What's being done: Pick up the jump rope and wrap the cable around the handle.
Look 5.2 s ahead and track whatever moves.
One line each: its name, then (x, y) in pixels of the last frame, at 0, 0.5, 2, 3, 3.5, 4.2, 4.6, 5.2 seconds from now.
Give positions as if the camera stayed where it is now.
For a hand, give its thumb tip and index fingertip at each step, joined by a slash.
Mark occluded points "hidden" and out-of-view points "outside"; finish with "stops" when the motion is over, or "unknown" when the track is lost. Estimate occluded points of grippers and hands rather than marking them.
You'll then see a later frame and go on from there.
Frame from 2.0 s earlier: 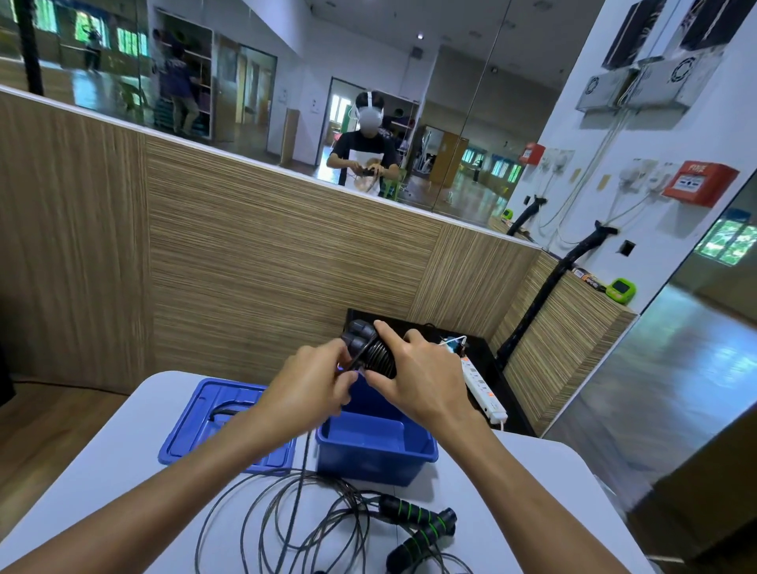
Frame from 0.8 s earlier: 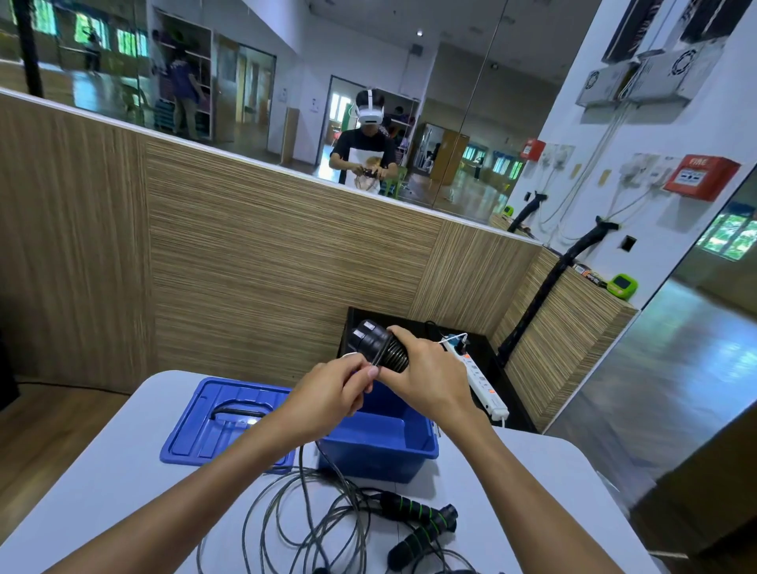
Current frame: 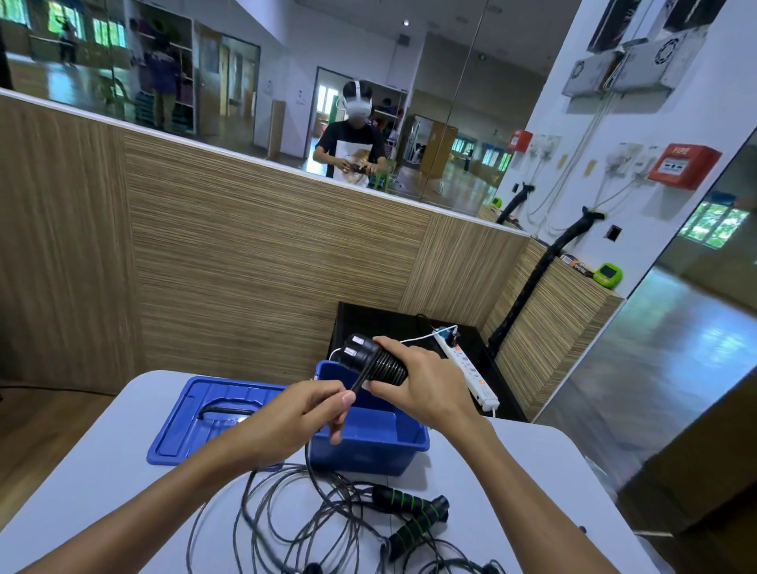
black-handled jump rope: (376, 362) (349, 390) (321, 410) (310, 443) (316, 448) (335, 421) (349, 378) (358, 375)
left hand: (352, 397)/(338, 427) (325, 403)/(326, 397) (315, 371)/(316, 370) (340, 355)/(311, 361) (338, 397)/(316, 381) (324, 388)/(335, 373) (331, 389)/(321, 385) (325, 408)/(333, 429)
right hand: (362, 380)/(375, 332) (334, 424)/(335, 374) (313, 434)/(334, 398) (311, 473)/(322, 411) (320, 478)/(331, 428) (325, 430)/(345, 390) (339, 388)/(354, 335) (346, 385)/(366, 341)

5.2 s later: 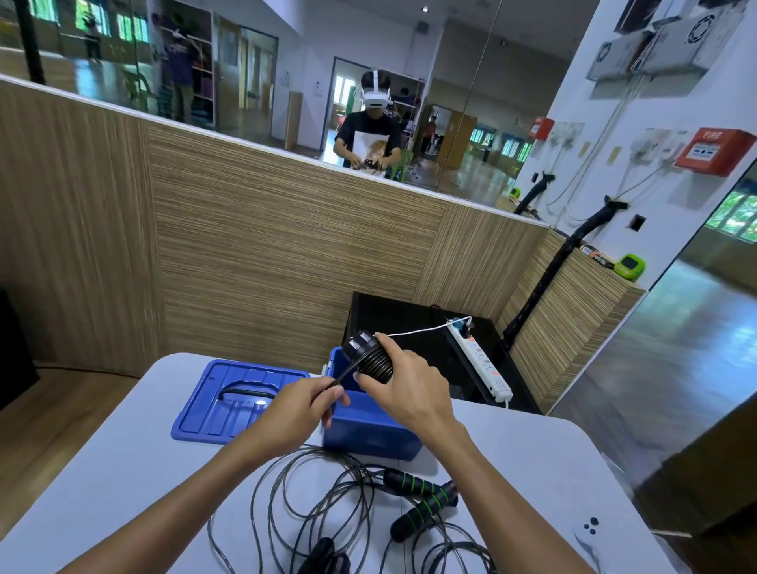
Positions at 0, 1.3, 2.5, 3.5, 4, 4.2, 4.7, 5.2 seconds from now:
black-handled jump rope: (370, 357) (365, 373) (341, 437) (348, 404) (353, 397) (353, 393) (353, 385) (361, 386)
left hand: (338, 388)/(346, 408) (307, 400)/(324, 404) (319, 396)/(317, 391) (330, 377)/(333, 389) (328, 377)/(344, 371) (328, 377)/(341, 373) (338, 375)/(347, 366) (335, 374)/(363, 350)
right hand: (359, 367)/(379, 325) (347, 399)/(351, 357) (327, 465)/(349, 417) (333, 421)/(347, 372) (336, 412)/(350, 362) (334, 408)/(348, 360) (330, 402)/(344, 358) (342, 401)/(355, 364)

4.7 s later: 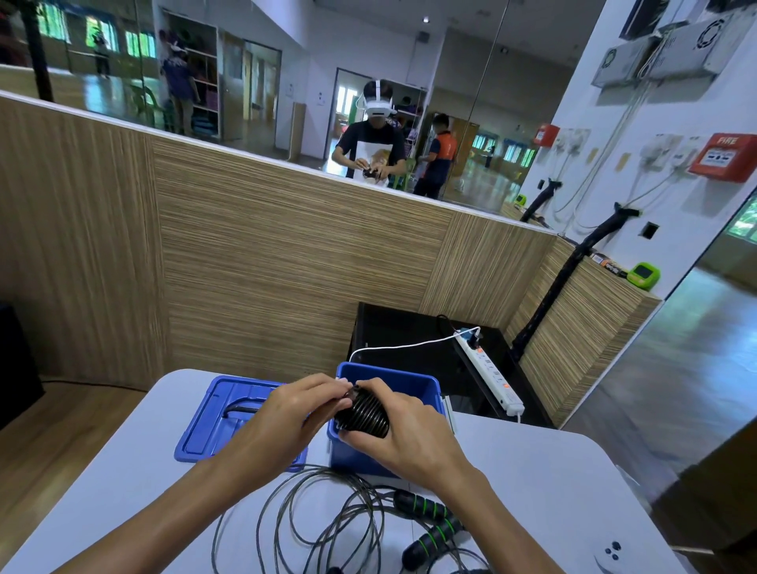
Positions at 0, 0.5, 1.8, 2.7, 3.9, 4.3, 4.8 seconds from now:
black-handled jump rope: (363, 411) (371, 412) (362, 423) (358, 422) (362, 432) (359, 435) (369, 426)
left hand: (347, 402)/(357, 390) (344, 398)/(373, 373) (338, 400)/(356, 396) (333, 394)/(352, 391) (345, 397)/(333, 407) (341, 412)/(333, 422) (349, 408)/(360, 413)
right hand: (339, 430)/(353, 381) (351, 429)/(365, 387) (343, 447)/(363, 402) (338, 444)/(355, 395) (342, 452)/(352, 404) (338, 456)/(348, 410) (345, 450)/(361, 402)

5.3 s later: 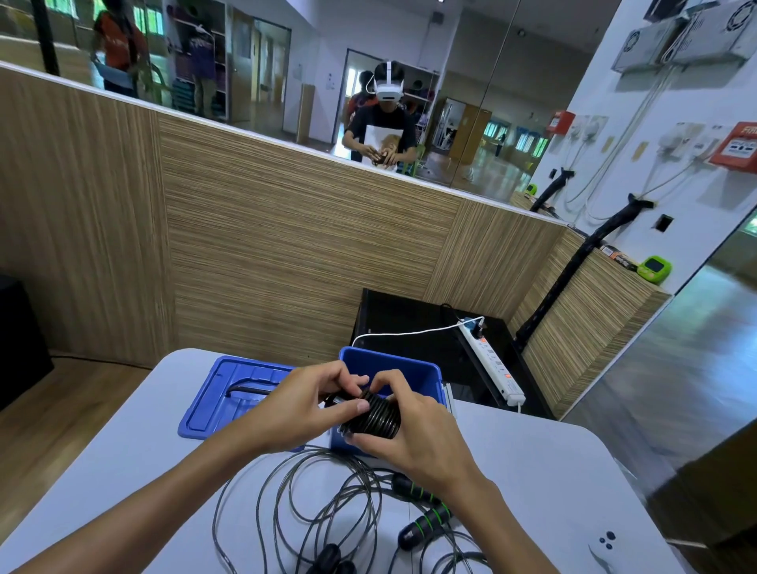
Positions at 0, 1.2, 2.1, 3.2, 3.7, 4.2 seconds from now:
black-handled jump rope: (371, 415) (381, 405) (383, 389) (433, 400) (382, 373) (347, 397)
left hand: (364, 408)/(355, 401) (385, 412)/(373, 406) (381, 404)/(376, 400) (428, 366)/(424, 361) (352, 350)/(338, 336) (337, 357)/(329, 352)
right hand: (347, 437)/(369, 389) (366, 418)/(373, 385) (363, 401)/(398, 357) (405, 416)/(445, 370) (369, 380)/(401, 360) (342, 403)/(365, 385)

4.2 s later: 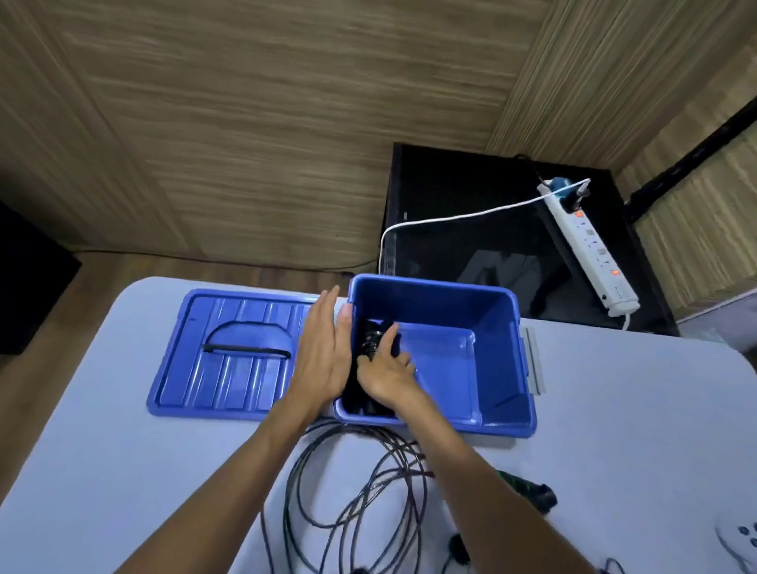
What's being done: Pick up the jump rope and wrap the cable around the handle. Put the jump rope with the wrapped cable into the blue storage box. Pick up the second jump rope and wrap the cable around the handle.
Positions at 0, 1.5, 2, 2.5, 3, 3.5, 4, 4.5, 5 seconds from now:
black-handled jump rope: (371, 353) (394, 380) stops
black-handled jump rope: (352, 509) (352, 509) outside (449, 446) (510, 287) (523, 261) (517, 231) (547, 39) (541, 48)
left hand: (346, 307)/(337, 288) (308, 571)/(400, 561) outside outside/(459, 518) (607, 445)/(615, 395) (685, 439)/(662, 369) (674, 389)/(690, 225) (547, 308)/(546, 339) outside
right hand: (364, 365)/(399, 327) outside outside outside/(525, 488) (679, 396)/(684, 281) (749, 389)/outside (746, 341)/outside outside outside

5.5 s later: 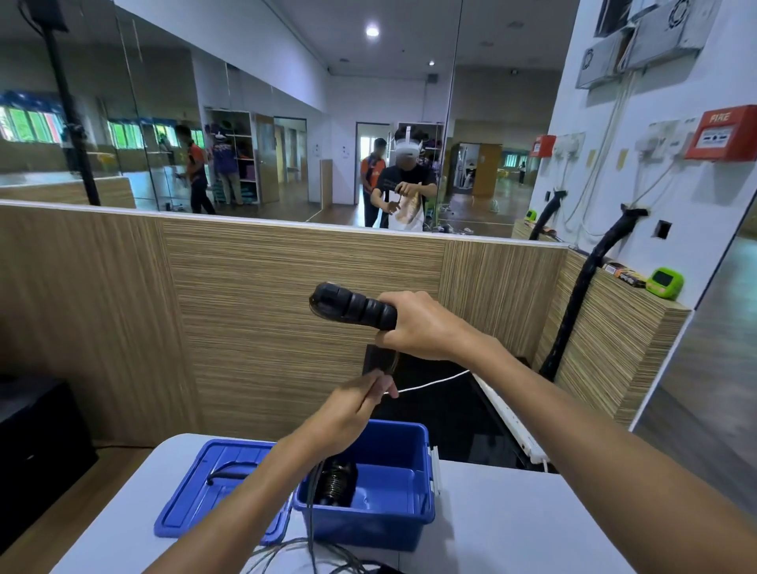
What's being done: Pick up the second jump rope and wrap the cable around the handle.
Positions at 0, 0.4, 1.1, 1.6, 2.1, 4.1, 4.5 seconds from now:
black-handled jump rope: (356, 309) (359, 339) (356, 415) (339, 394) (368, 391) (372, 464) (371, 487)
left hand: (388, 373)/(397, 393) (380, 383)/(384, 403) (373, 368)/(360, 375) (394, 395)/(398, 389) (404, 458)/(412, 442) (376, 445)/(385, 443) (393, 431)/(380, 428)
right hand: (379, 340)/(386, 329) (384, 365)/(371, 333) (394, 422)/(378, 363) (390, 413)/(389, 390) (398, 407)/(386, 368) (394, 486)/(366, 429) (393, 497)/(394, 451)

